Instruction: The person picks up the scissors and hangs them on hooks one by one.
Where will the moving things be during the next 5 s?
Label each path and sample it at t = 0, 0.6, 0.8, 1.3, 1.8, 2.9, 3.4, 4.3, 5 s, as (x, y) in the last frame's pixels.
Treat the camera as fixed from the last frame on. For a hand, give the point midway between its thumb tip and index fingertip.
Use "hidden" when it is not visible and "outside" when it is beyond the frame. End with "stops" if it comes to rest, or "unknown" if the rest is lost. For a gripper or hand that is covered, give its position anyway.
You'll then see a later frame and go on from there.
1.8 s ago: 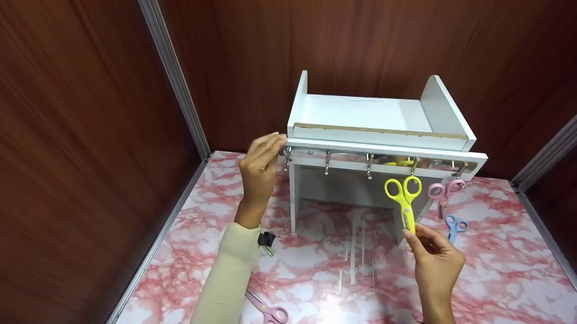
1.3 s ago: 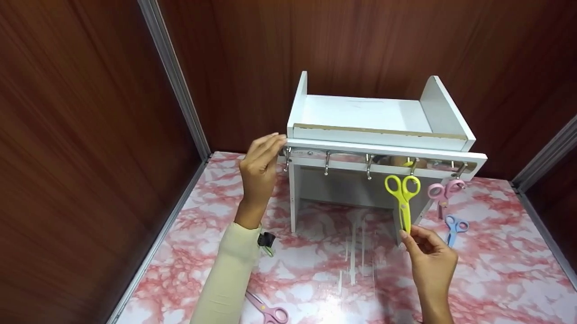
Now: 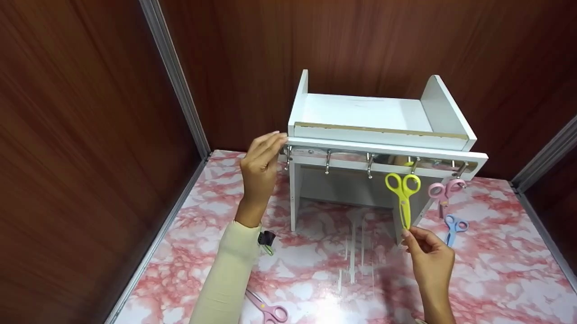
right hand: (410, 226) (416, 226) (420, 228) (430, 233) (436, 236) (451, 234) (455, 234) (453, 245) (458, 246)

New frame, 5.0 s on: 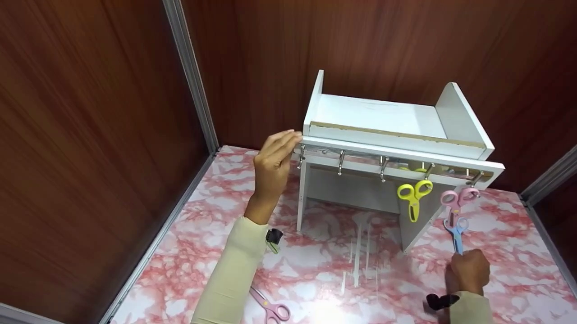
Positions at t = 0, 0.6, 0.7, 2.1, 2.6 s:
blue scissors: (456, 234) (459, 234) (460, 234) (477, 232) hidden
right hand: (465, 256) (466, 254) (466, 254) (481, 254) unknown

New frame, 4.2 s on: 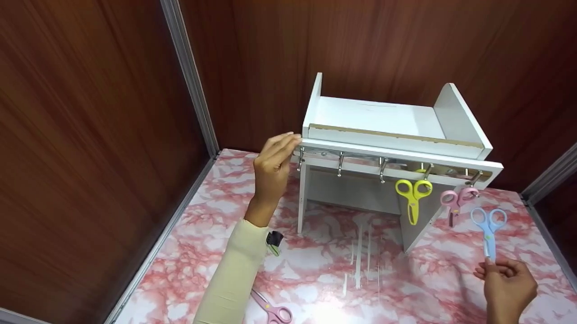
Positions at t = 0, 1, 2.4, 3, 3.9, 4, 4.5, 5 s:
blue scissors: (489, 230) (490, 235) (494, 239) (490, 237) (471, 230) (469, 229) (457, 225) (447, 221)
right hand: (492, 255) (496, 261) (501, 270) (497, 268) (481, 261) (479, 260) (468, 255) (458, 252)

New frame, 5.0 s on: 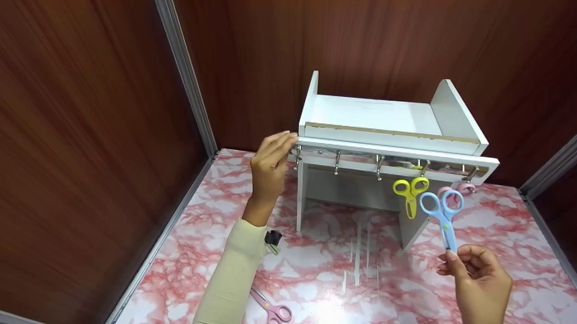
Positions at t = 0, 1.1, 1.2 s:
blue scissors: (444, 217) (423, 211) hidden
right hand: (456, 248) (436, 241) unknown

